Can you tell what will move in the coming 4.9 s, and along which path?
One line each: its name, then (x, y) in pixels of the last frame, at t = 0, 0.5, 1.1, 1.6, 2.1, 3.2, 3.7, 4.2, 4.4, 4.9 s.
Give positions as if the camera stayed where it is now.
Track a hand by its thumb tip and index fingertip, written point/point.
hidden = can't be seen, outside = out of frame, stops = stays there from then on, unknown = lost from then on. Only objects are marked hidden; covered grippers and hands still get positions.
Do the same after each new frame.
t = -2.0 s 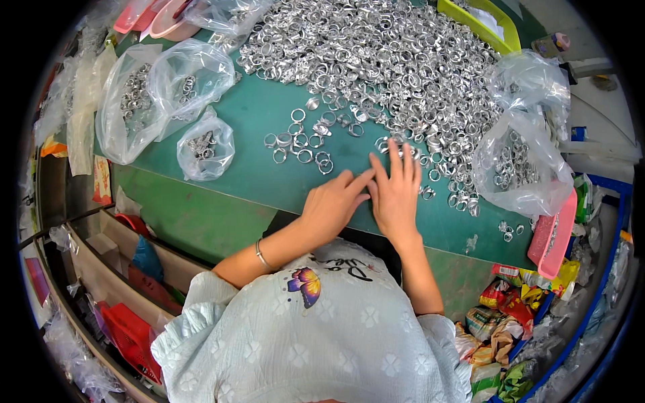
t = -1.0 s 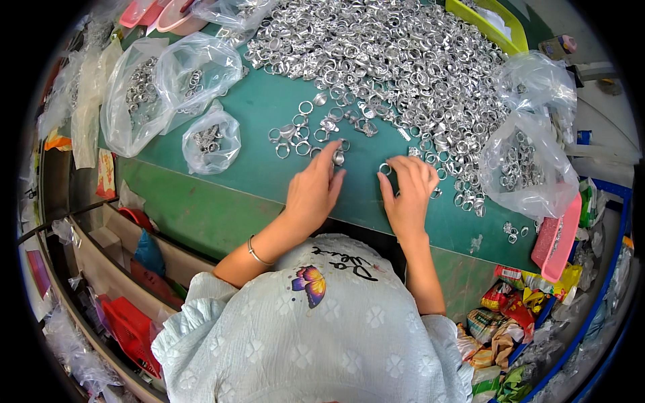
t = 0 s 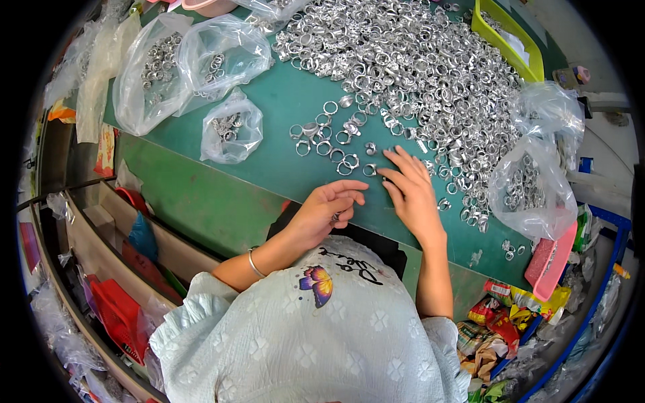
silver ring: hidden (398, 156) (422, 156) (587, 200) (568, 133) hidden hidden hidden hidden hidden
silver ring with wide face: hidden hidden hidden hidden hidden hidden hidden hidden (387, 138) (431, 158)
left hand: (356, 202)/(367, 187) (357, 199)/(368, 192) (361, 197)/(370, 191) (355, 193)/(365, 188) (355, 192)/(365, 187) (360, 197)/(376, 180) (356, 194)/(372, 195) (352, 197)/(361, 209) stops
right hand: (388, 182)/(385, 167) (415, 153)/(411, 144) (420, 165)/(424, 153) (577, 193)/(585, 189) (565, 129)/(574, 129) (418, 143)/(430, 128) (405, 187)/(410, 174) (379, 155)/(385, 143) (384, 146)/(391, 130) (427, 156)/(420, 143)

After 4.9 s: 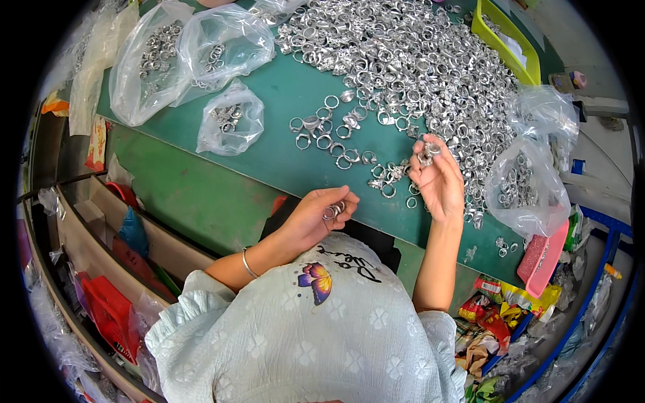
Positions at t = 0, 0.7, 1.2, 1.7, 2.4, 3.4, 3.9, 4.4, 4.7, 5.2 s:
bunch of silver rings: (334, 211) (341, 194) (316, 193) hidden hidden hidden hidden hidden hidden hidden
silver ring with wide face: (428, 154) (416, 169) (409, 164) (427, 171) (392, 171) (572, 210) (556, 140) hidden hidden hidden
left hand: (345, 187)/(355, 203) (326, 163)/(366, 167) (316, 164)/(335, 168) (185, 10)/(191, 10) (347, 196)/(354, 179) (319, 172)/(324, 150) (324, 174)/(331, 154) (385, 156)/(401, 136) (359, 166)/(367, 154) (354, 167)/(367, 153)
right hand: (424, 152)/(418, 140) (407, 176)/(412, 153) (402, 165)/(408, 151) (416, 173)/(432, 155) (377, 177)/(382, 159) (563, 203)/(575, 205) (548, 134)/(554, 130) (401, 166)/(406, 149) (418, 199)/(424, 186) (417, 194)/(428, 178)

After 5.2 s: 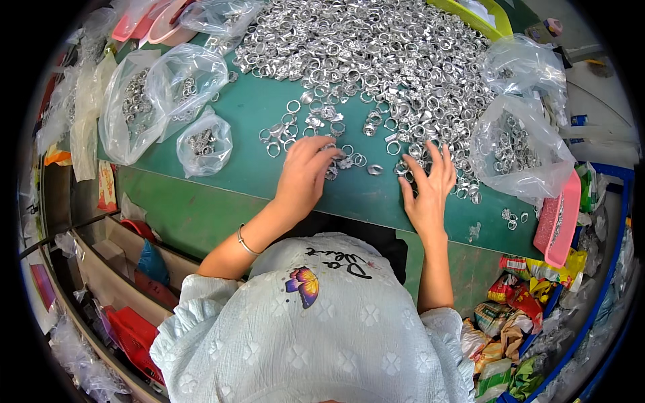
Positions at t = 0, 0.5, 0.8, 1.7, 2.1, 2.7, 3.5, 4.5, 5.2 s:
small bunch of silver rings: hidden hidden hidden (342, 216) (338, 218) (307, 214) hidden hidden hidden
left hand: (329, 164)/(337, 147) (337, 177)/(342, 157) (326, 177)/(331, 161) (344, 197)/(361, 198) (341, 200)/(358, 199) (304, 193)/(322, 197) (204, 101)/(212, 85) (182, 74)/(181, 70) (341, 109)/(355, 77)
right hand: (402, 179)/(408, 159) (375, 173)/(374, 153) (369, 173)/(370, 157) (374, 177)/(376, 168) (376, 163)/(378, 155) (324, 176)/(317, 149) (351, 170)/(352, 152) (335, 100)/(346, 68) (355, 106)/(361, 72)

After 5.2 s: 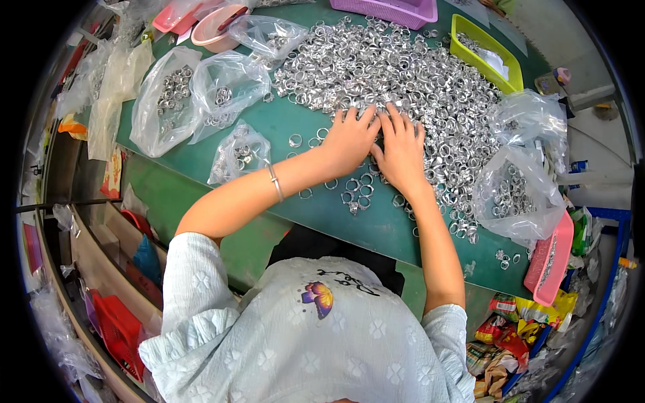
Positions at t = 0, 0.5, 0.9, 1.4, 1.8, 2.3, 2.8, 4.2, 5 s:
bunch of ornate silver rings: hidden hidden hidden hidden hidden hidden (358, 198) (336, 234) (316, 225)
left hand: (360, 145)/(377, 117) (359, 143)/(374, 118) (318, 157)/(330, 143) (346, 187)/(357, 174) (364, 187)/(373, 171) (373, 171)/(377, 153) (364, 206)/(363, 182) (343, 225)/(356, 223) (334, 221)/(337, 200)
right hand: (374, 144)/(384, 114) (378, 147)/(388, 123) (388, 190)/(389, 172) (397, 177)/(403, 172) (388, 180)/(397, 169) (395, 193)/(395, 184) (370, 200)/(371, 198) (372, 212)/(374, 204) (354, 209)/(352, 204)

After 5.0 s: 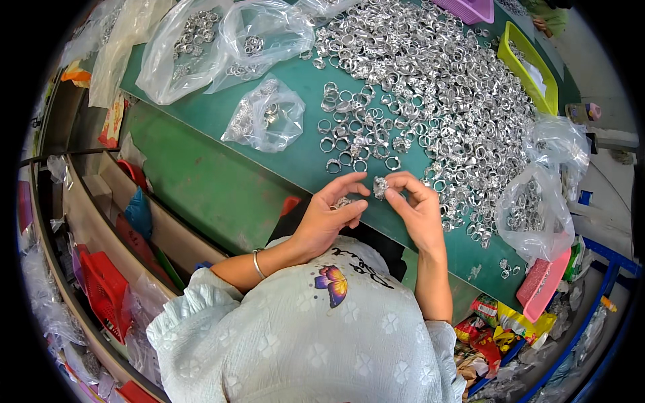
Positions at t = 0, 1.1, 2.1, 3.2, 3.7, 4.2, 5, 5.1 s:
bunch of ornate silver rings: (342, 204) (323, 198) (315, 209) (325, 191) (333, 203) (345, 187) (348, 176) (351, 174)
left hand: (363, 203)/(367, 180) (337, 197)/(344, 181) (330, 213)/(332, 197) (337, 195)/(346, 180) (335, 181)/(348, 185) (346, 159)/(364, 152) (346, 146)/(366, 145) (346, 146)/(367, 145)
right hand: (385, 193)/(383, 188) (362, 189)/(364, 180) (341, 175)/(344, 160) (378, 162)/(379, 143) (387, 142)/(392, 136) (372, 160)/(375, 161) (358, 103)/(363, 92) (346, 94)/(348, 82)

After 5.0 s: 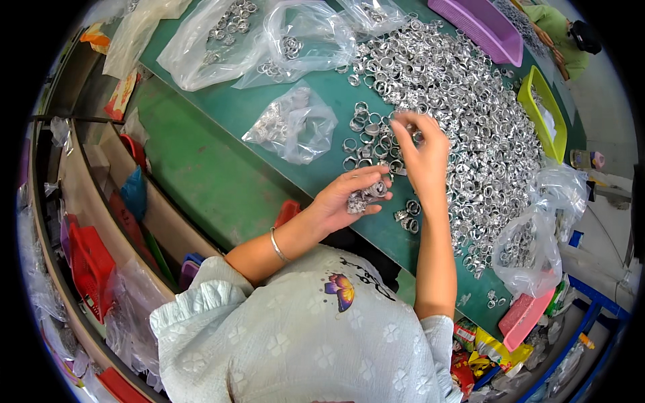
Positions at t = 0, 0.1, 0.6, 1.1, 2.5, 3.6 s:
bunch of ornate silver rings: (365, 196) (369, 195) (364, 192) (365, 210) stops
left hand: (369, 168)/(386, 170) (370, 168)/(388, 170) (366, 164)/(389, 172) (370, 181)/(387, 193) (376, 192)/(387, 188) (380, 194)/(389, 193)
right hand: (389, 129)/(394, 119) (376, 116)/(379, 105) (408, 162)/(407, 154) (372, 106)/(379, 106) (418, 186)/(418, 169) (419, 155)/(433, 140)

